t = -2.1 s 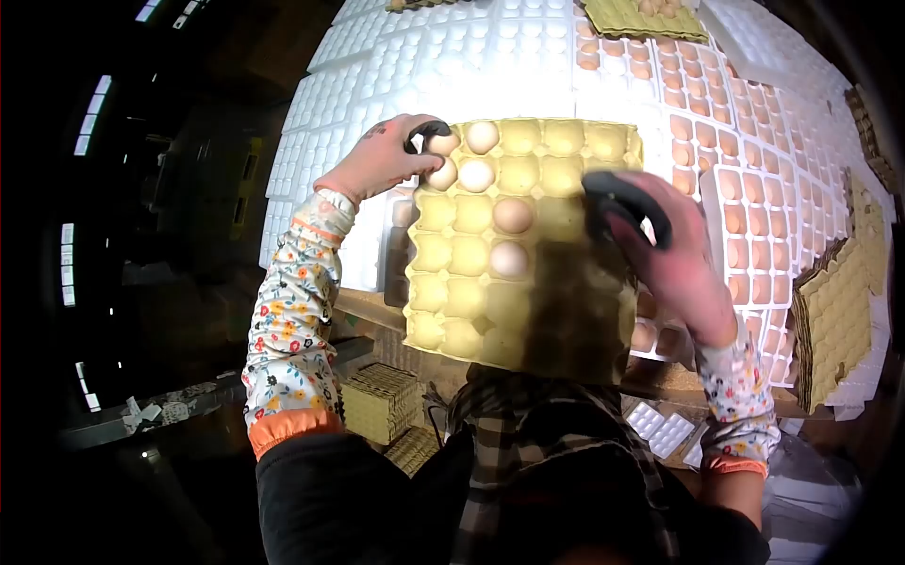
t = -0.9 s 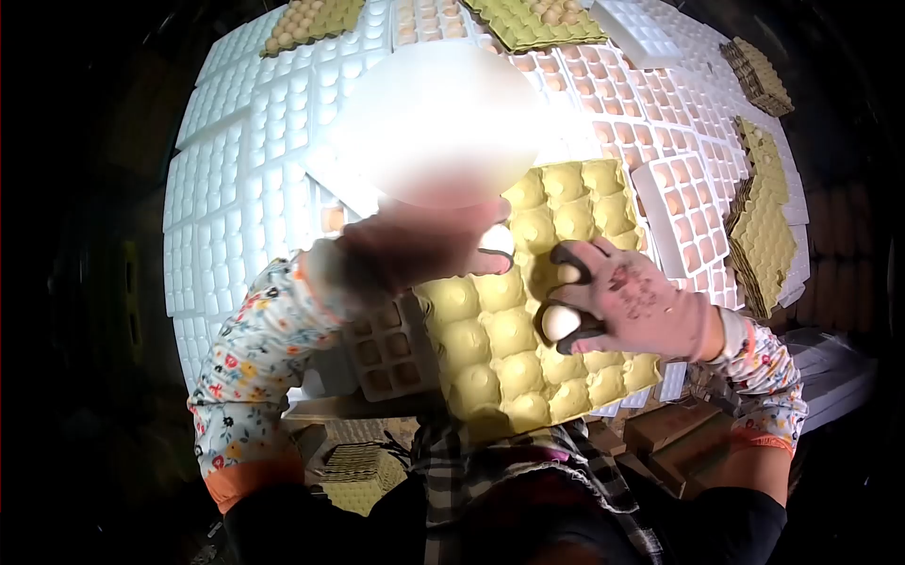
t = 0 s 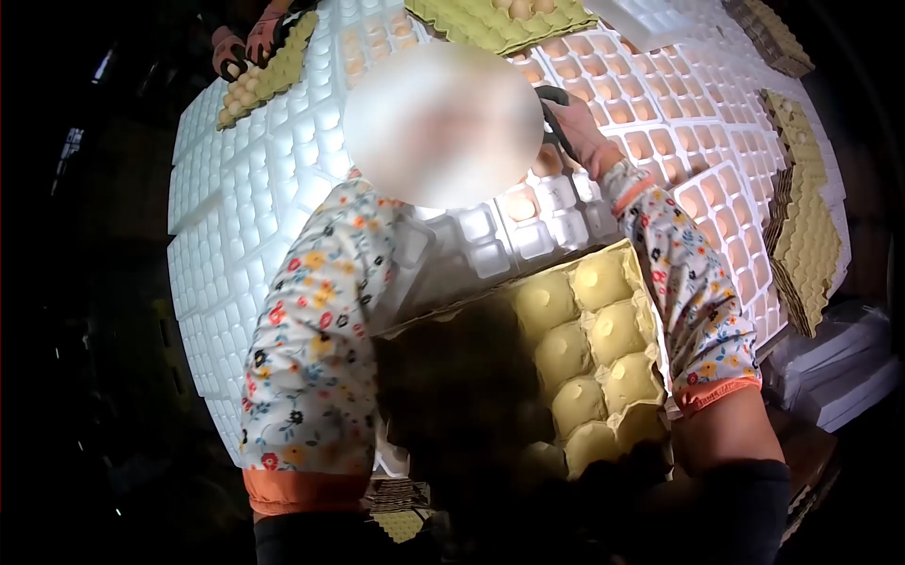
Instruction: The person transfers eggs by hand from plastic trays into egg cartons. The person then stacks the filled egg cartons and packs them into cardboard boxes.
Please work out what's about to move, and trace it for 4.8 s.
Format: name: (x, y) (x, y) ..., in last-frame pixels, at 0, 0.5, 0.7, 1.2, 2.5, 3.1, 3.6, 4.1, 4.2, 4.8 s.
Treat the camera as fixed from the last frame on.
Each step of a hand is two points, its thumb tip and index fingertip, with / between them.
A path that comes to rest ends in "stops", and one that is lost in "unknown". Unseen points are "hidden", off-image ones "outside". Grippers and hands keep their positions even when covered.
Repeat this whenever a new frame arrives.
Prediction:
yellow pulp egg tray: (523, 388) (574, 381) (756, 259) (808, 229) (808, 238) stops
handful of eggs: hidden hidden hidden (642, 414) (635, 365) (619, 253) (579, 159) hidden hidden hidden
handful of eggs: hidden hidden (595, 415) (595, 415) (595, 393) (563, 206) (549, 109) hidden hidden hidden
handful of eggs: hidden hidden hidden hidden hidden hidden hidden (572, 315) (586, 319) (471, 428)
handful of eggs: hidden hidden hidden (623, 309) (623, 309) (623, 309) (623, 309) (622, 321) (619, 295) (668, 331)
left hand: (467, 119)/(465, 108) (416, 519)/(359, 438) (589, 524)/(537, 469) (579, 449)/(566, 433) (603, 426)/(600, 390) (568, 236)/(568, 202) (579, 94)/(556, 72) (580, 328)/(593, 270) (588, 338)/(597, 283) (490, 426)/(478, 356)
right hand: (536, 101)/(531, 98) (688, 468)/(713, 396) (816, 379)/(826, 350) (827, 283)/(848, 277) (651, 403)/(650, 354) (625, 266)/(622, 237) (584, 171)/(588, 141) (633, 309)/(612, 267) (653, 286)/(624, 259) (675, 347)/(633, 319)

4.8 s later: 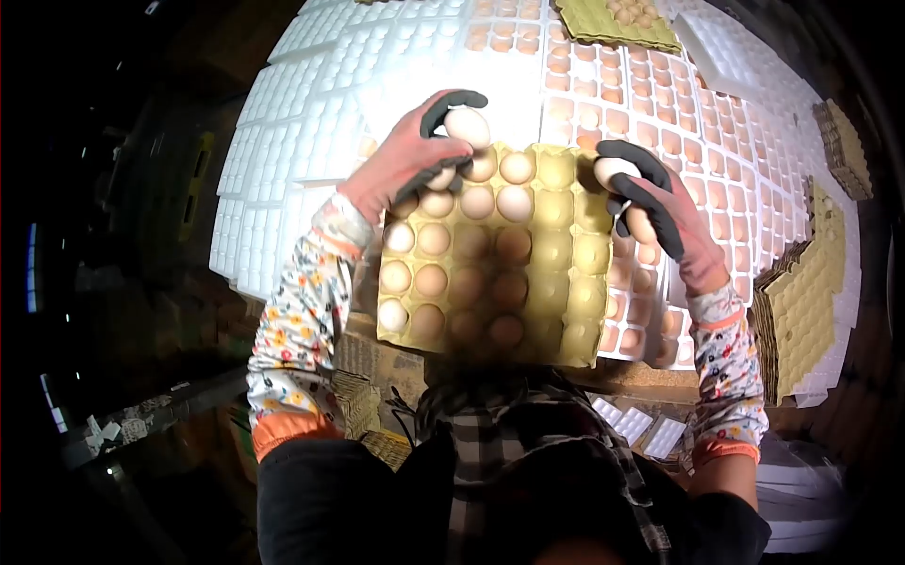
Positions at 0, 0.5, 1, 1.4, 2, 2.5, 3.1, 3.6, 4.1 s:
handful of eggs: (458, 144) (345, 236) (306, 275) (320, 244) hidden hidden hidden hidden hidden
handful of eggs: (626, 195) (521, 162) (320, 247) hidden hidden hidden hidden hidden hidden
handful of eggs: hidden hidden hidden hidden (363, 147) (328, 208) (272, 262) (277, 220) hidden
handful of eggs: hidden hidden hidden hidden (425, 164) (434, 187) (314, 220) (286, 188) hidden
left hand: (472, 141)/(485, 120) (356, 278)/(343, 247) (317, 283)/(305, 262) (317, 245)/(306, 224) (359, 144)/(378, 131) (323, 198)/(355, 168) (280, 286)/(276, 260) (292, 214)/(276, 194) (299, 215)/(283, 191)
right hand: (623, 178)/(599, 162) (533, 169)/(517, 137) (309, 252)/(315, 229) (296, 180)/(300, 171) (429, 163)/(434, 139) (424, 181)/(425, 177) (307, 228)/(324, 195) (278, 188)/(283, 178) (342, 286)/(347, 248)

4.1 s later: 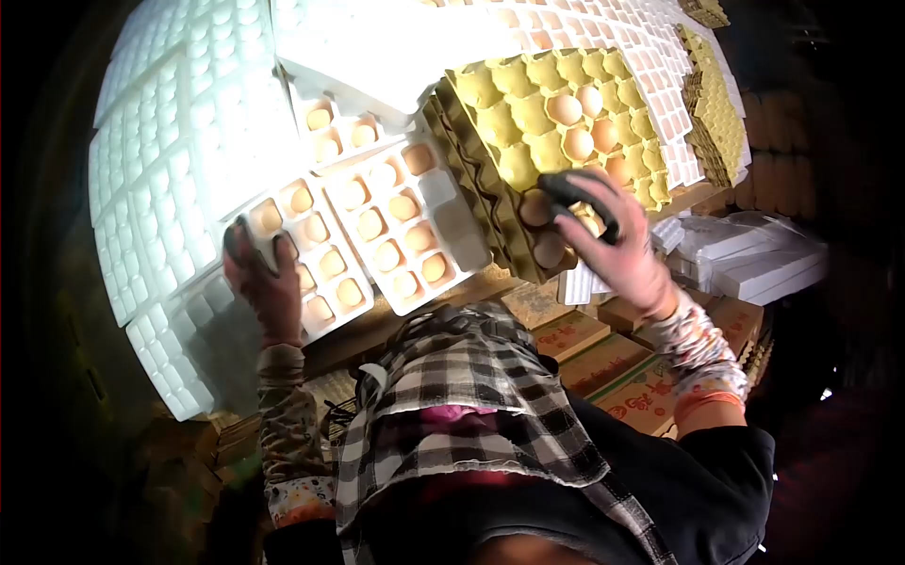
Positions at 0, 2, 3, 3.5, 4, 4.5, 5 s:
handful of eggs: hidden (578, 142) (228, 198) (215, 151) hidden hidden hidden
handful of eggs: hidden (656, 130) (329, 150) (230, 136) hidden hidden hidden
handful of eggs: hidden hidden hidden hidden hidden (535, 220) (559, 215)
handful of eggs: hidden hidden hidden hidden (625, 185) (658, 210) (644, 180)
left hand: (283, 241)/(245, 221) (600, 159)/(561, 129) (242, 198)/(216, 201) (217, 143)/(207, 127) (578, 245)/(590, 191) (573, 247)/(554, 203) (595, 252)/(570, 206)
right hand: (555, 234)/(552, 184) (647, 124)/(627, 104) (341, 169)/(319, 125) (219, 131)/(225, 132) (655, 186)/(649, 155) (656, 225)/(645, 212) (655, 193)/(653, 150)

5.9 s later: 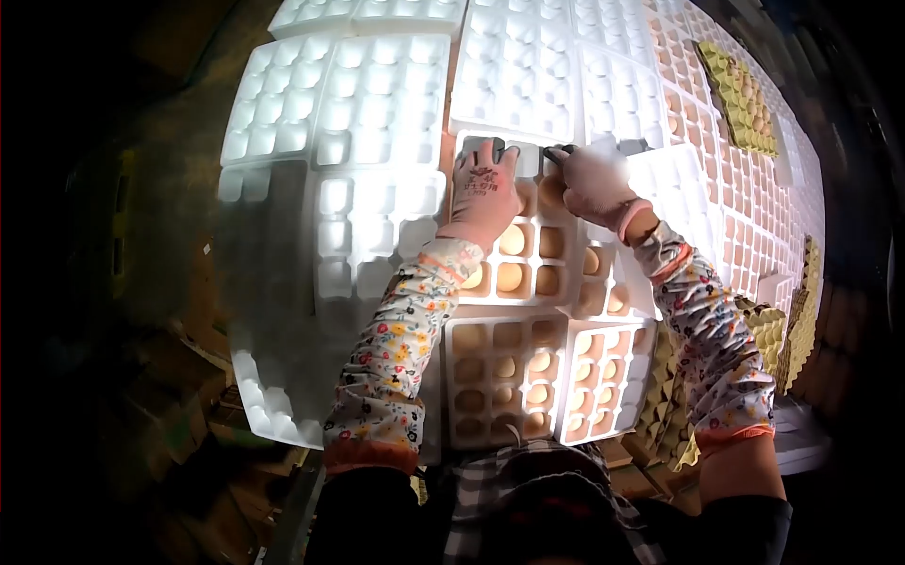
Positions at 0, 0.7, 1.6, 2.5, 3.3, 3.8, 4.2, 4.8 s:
yellow pulp egg tray: (735, 367) (735, 367) (740, 372) (803, 340) stops
stack of yellow pulp egg trays: hidden hidden (723, 451) (729, 387) (603, 418) (575, 386) stops
handful of eggs: (495, 177) (478, 203) hidden hidden hidden hidden hidden hidden
handful of eggs: (554, 191) (560, 208) hidden hidden hidden hidden hidden hidden
handful of eggs: hidden hidden hidden (742, 413) (742, 413) (623, 424) (636, 420) (704, 400)
handful of eggs: hidden hidden hidden (722, 427) (722, 427) (572, 417) (587, 405) (627, 383)
left hand: (506, 177)/(511, 150) (369, 384)/(321, 379) (366, 344)/(323, 333) (697, 401)/(687, 381) (540, 462)/(545, 435) (607, 479)/(617, 463) (619, 462)/(622, 447) (654, 423)/(656, 393)
right hand: (571, 181)/(552, 153) (547, 127)/(542, 117) (722, 467)/(743, 452) (750, 402)/(754, 367) (677, 426)/(676, 388) (642, 477)/(651, 455) (649, 454)/(663, 434) (721, 434)/(707, 405)

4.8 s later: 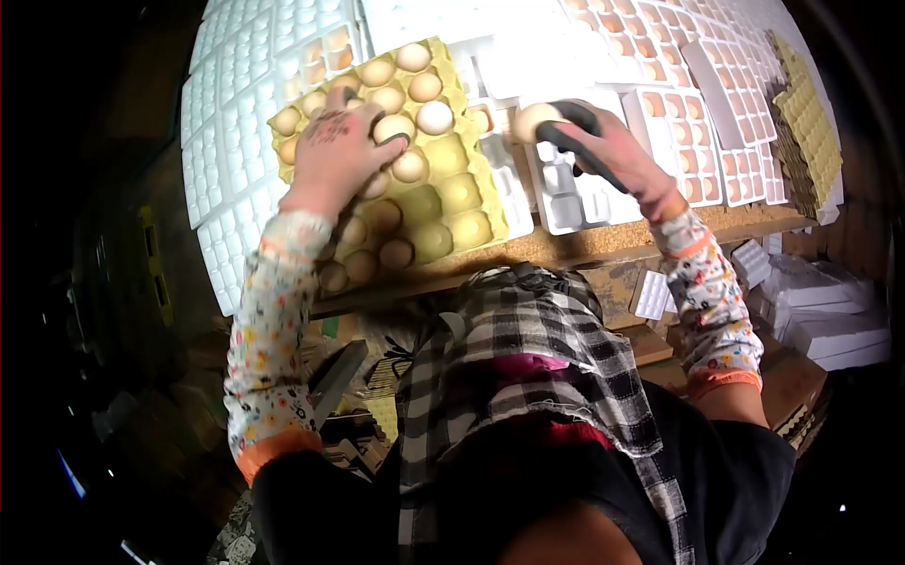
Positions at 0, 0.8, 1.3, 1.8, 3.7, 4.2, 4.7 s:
handful of eggs: (537, 124) (578, 158) hidden hidden hidden hidden hidden
handful of eggs: (389, 131) (506, 129) hidden hidden hidden hidden hidden
handful of eggs: hidden (443, 106) (484, 88) (420, 40) hidden hidden hidden
handful of eggs: hidden hidden hidden hidden (247, 174) (291, 139) (310, 78)
handful of eggs: hidden hidden hidden hidden (321, 67) (352, 107) (353, 121)
left hand: (402, 145)/(379, 111) (537, 133)/(525, 98) (325, 48)/(336, 57) (320, 80)/(318, 58) (241, 146)/(248, 129) (290, 141)/(288, 106) (316, 70)/(329, 62)
right hand: (549, 135)/(544, 127) (573, 116)/(572, 95) (460, 74)/(453, 59) (416, 60)/(407, 24) (310, 68)/(312, 67) (344, 107)/(337, 92) (365, 156)/(374, 129)

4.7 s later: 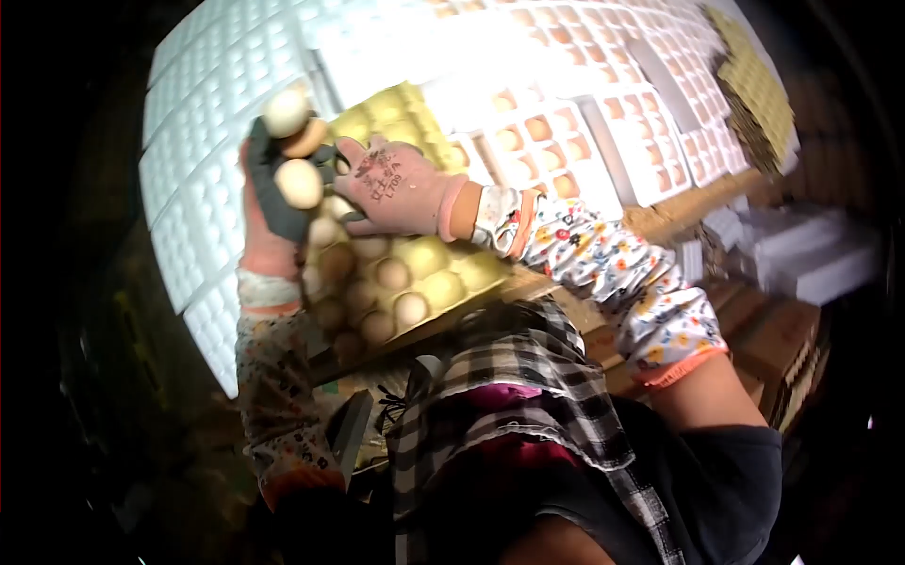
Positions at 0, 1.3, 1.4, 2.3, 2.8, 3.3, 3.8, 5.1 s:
handful of eggs: hidden (311, 240) (311, 240) (271, 285) (298, 189) (516, 68) hidden hidden
handful of eggs: hidden hidden hidden (356, 249) (373, 241) (580, 73) (501, 45) hidden
left hand: (301, 135)/(311, 125) (586, 208)/(578, 175) (501, 258)/(480, 224) (269, 291)/(266, 254) (323, 203)/(307, 172) (532, 70)/(501, 65) (547, 44)/(541, 24) (336, 357)/(321, 321)
right hand: (363, 219)/(366, 189) (570, 88)/(574, 63) (570, 83)/(573, 60) (369, 257)/(342, 224) (400, 282)/(390, 265) (592, 78)/(577, 59) (500, 42)/(491, 28) (423, 263)/(406, 220)

